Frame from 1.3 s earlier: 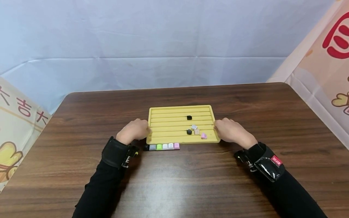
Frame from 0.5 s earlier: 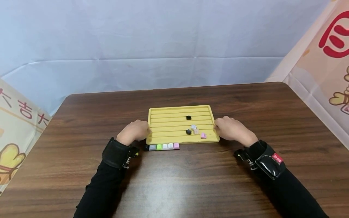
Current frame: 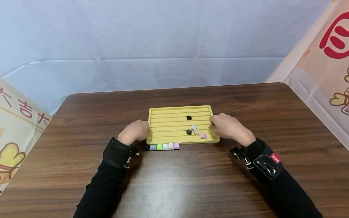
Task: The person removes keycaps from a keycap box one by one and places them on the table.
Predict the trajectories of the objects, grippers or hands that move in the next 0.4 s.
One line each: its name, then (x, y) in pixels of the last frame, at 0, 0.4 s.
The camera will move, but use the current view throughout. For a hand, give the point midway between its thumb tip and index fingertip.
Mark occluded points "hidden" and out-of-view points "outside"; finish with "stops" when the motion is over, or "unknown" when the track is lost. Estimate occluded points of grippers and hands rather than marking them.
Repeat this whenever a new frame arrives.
right hand: (216, 129) (204, 127)

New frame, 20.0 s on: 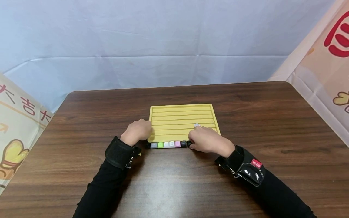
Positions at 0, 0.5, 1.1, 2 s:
right hand: (197, 147) (196, 147) (198, 140) (208, 132)

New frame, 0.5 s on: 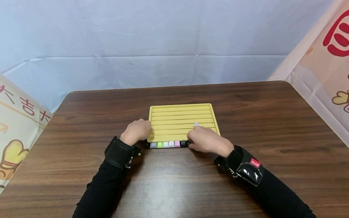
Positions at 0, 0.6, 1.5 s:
right hand: (196, 147) (198, 140) (207, 131)

